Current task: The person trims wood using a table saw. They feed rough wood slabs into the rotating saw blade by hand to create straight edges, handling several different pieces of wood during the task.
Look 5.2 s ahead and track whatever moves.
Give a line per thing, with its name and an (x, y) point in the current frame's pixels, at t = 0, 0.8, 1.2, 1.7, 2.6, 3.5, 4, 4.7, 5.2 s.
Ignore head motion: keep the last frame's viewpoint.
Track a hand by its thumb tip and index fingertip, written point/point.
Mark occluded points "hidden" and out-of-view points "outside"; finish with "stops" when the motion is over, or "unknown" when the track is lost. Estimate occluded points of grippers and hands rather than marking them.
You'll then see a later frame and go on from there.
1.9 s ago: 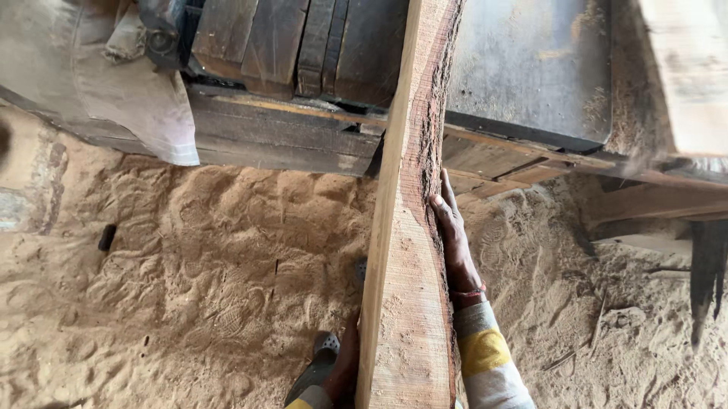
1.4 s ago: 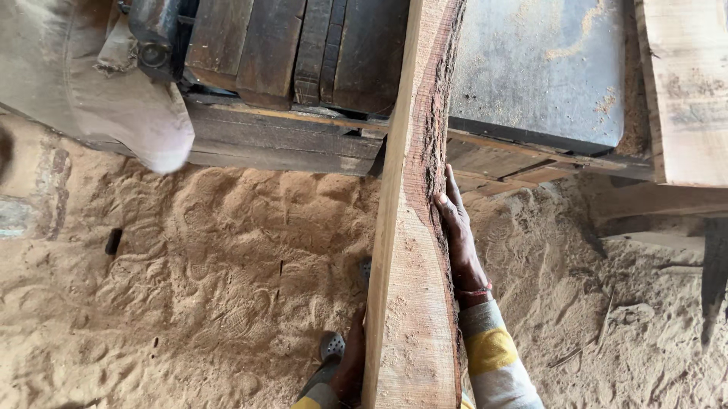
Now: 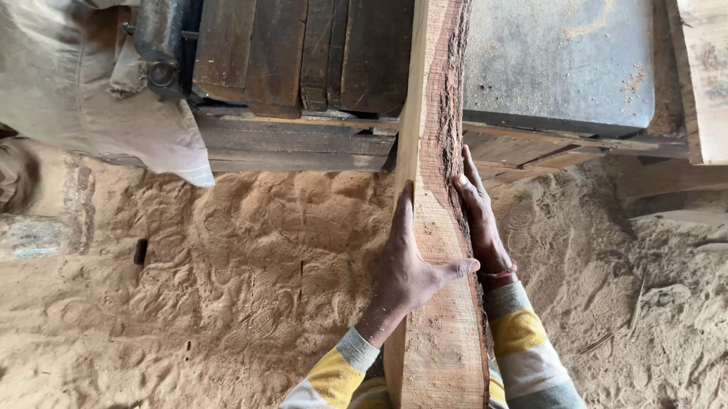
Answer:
bark-edged wood slab: (437, 199) (438, 201) (438, 200) (441, 193) (440, 210) (436, 188) (435, 179) (436, 164) (435, 153)
left hand: (477, 267)/(405, 181) (477, 250)/(407, 170) (479, 244)/(409, 166) (479, 234)/(411, 157) (471, 239)/(407, 163) (466, 234)/(402, 164) (469, 224)/(404, 155) (470, 207)/(406, 138) (468, 194)/(404, 129)
right hand: (460, 178)/(463, 146) (456, 168)/(465, 134) (458, 162)/(464, 129) (461, 150)/(465, 120) (468, 194)/(469, 145) (458, 188)/(465, 142) (458, 179)/(464, 136) (459, 164)/(463, 124) (459, 154)/(463, 118)

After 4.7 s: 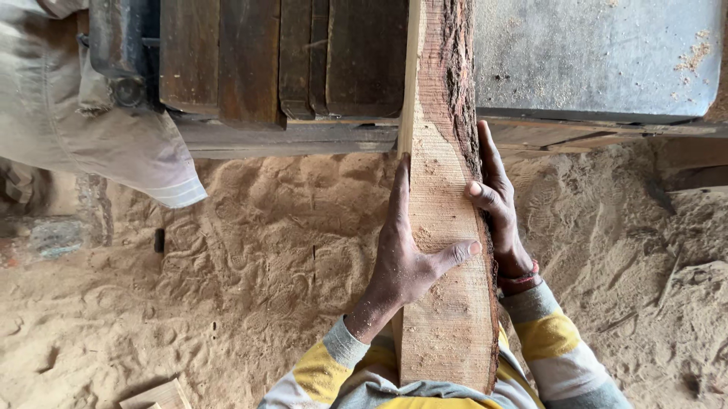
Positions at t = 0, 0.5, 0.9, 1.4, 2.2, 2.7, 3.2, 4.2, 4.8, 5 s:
bark-edged wood slab: (441, 184) (441, 169) (442, 165) (449, 149) (454, 122) (451, 104) (445, 88) (441, 36) (435, 7) (437, 11)
left hand: (478, 246)/(403, 156) (476, 230)/(401, 142) (480, 221)/(403, 135) (485, 207)/(406, 120) (484, 162)/(413, 84) (478, 143)/(409, 70) (473, 120)/(403, 55) (463, 68)/(398, 15) (455, 59)/(395, 14) (454, 62)/(395, 23)
right hand: (469, 187)/(481, 121) (470, 173)/(482, 111) (472, 164)/(483, 101) (486, 180)/(492, 110) (498, 165)/(494, 108) (489, 170)/(492, 111) (482, 150)/(486, 105) (482, 95)/(481, 60) (470, 54)/(477, 15) (471, 57)/(479, 19)

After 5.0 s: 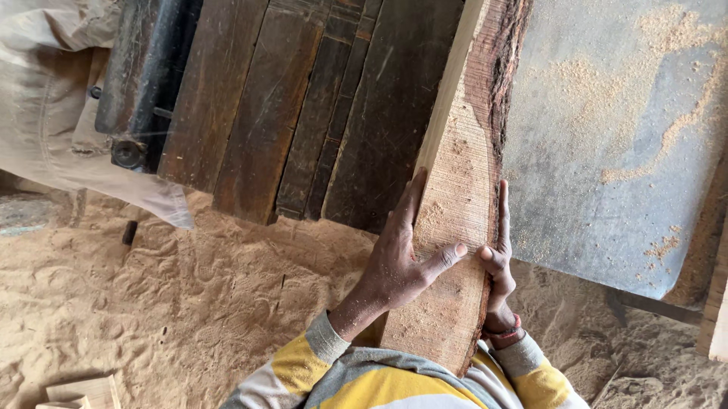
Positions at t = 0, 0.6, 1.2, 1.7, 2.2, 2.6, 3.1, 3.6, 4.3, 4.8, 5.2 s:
bark-edged wood slab: (462, 177) (457, 178) (461, 164) (466, 140) (469, 114) (475, 108) (474, 112) (475, 137) (473, 157) (481, 132) (492, 116)
left hand: (463, 249)/(417, 171) (462, 252)/(415, 173) (466, 244)/(418, 164) (469, 231)/(418, 148) (474, 208)/(417, 130) (477, 194)/(423, 119) (483, 185)/(425, 98) (434, 253)/(414, 149) (436, 263)/(411, 172) (447, 240)/(423, 150) (456, 221)/(428, 135)
right hand: (479, 251)/(500, 183) (477, 252)/(499, 181) (488, 240)/(490, 194) (493, 216)/(497, 166) (499, 184)/(508, 130) (503, 183)/(506, 155) (495, 160)/(500, 138) (505, 186)/(513, 164) (484, 253)/(501, 249) (468, 229)/(506, 226) (517, 207)/(504, 178)

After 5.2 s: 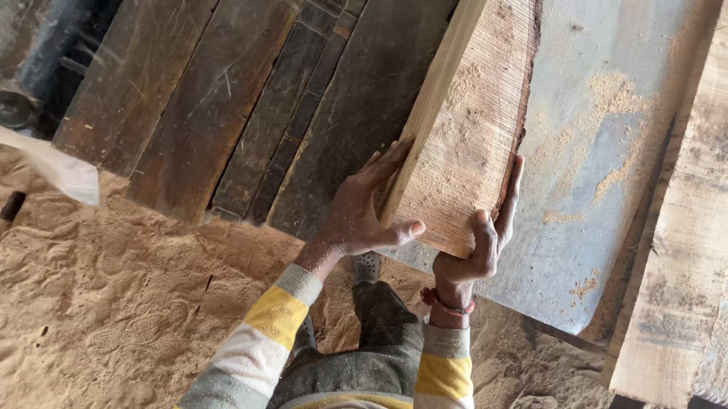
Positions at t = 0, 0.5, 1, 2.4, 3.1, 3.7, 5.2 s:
bark-edged wood slab: (471, 127) (480, 110) (491, 94) (505, 47) (506, 50) (492, 45) (524, 5)
left hand: (423, 227)/(404, 137) (433, 201)/(414, 113) (446, 184)/(430, 100) (476, 89)/(456, 27) (461, 63)/(459, 29) (459, 48)/(460, 16) (378, 195)/(357, 148)
right hand: (484, 219)/(474, 189) (494, 200)/(491, 169) (517, 178)/(525, 132) (542, 89)/(568, 45) (544, 77)/(555, 54) (534, 64)/(530, 48) outside

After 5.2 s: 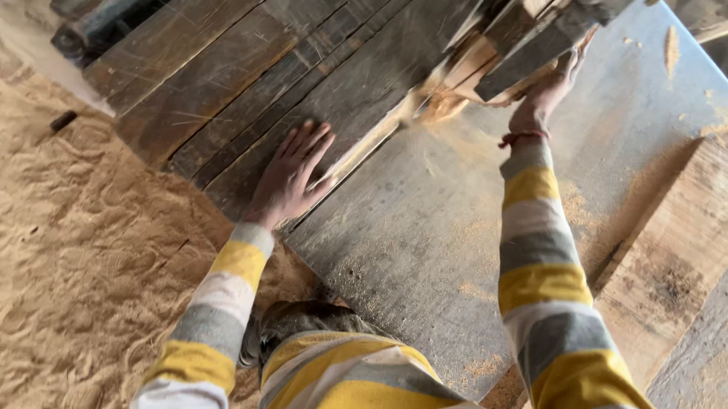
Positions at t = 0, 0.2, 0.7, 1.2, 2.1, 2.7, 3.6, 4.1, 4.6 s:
bark-edged wood slab: (518, 68) (546, 65) (517, 90) (360, 203) (184, 354) (166, 346) (196, 312) (130, 345) (138, 345)
left hand: (335, 173)/(330, 128) (325, 168)/(321, 123) (318, 148)/(312, 101) (311, 214)/(328, 184) (138, 362)/(168, 372) (125, 353)/(164, 358) (159, 322)/(187, 330) outside/(105, 356) outside/(101, 342)
right hand: (570, 52)/(576, 36) (577, 49)/(577, 49) (542, 66)/(560, 60) (413, 217)/(409, 185) outside/(172, 391) outside/(151, 376) (105, 391)/(178, 337) (125, 378)/(193, 330) (140, 373)/(207, 325)

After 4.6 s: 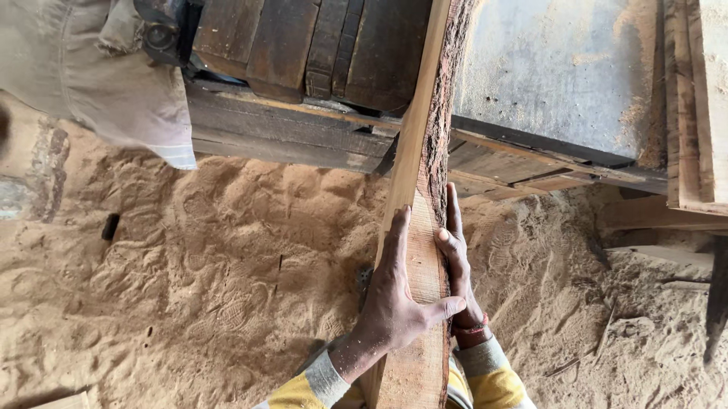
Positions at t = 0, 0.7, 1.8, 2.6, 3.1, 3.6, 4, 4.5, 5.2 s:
bark-edged wood slab: (422, 207) (426, 197) (423, 226) (418, 212) (422, 194) (424, 186) (427, 180) (427, 171) (426, 152)
left hand: (462, 303)/(400, 209) (463, 282)/(405, 193) (464, 289)/(401, 191) (458, 300)/(395, 208) (459, 289)/(395, 202) (462, 281)/(398, 193) (464, 270)/(401, 183) (463, 252)/(402, 169) (461, 221)/(403, 140)
right hand: (439, 231)/(449, 183) (443, 215)/(454, 169) (444, 241)/(451, 186) (438, 257)/(447, 202) (440, 248)/(447, 198) (445, 240)/(449, 191) (445, 230)/(450, 183) (445, 215)/(450, 171) (444, 185)/(449, 147)

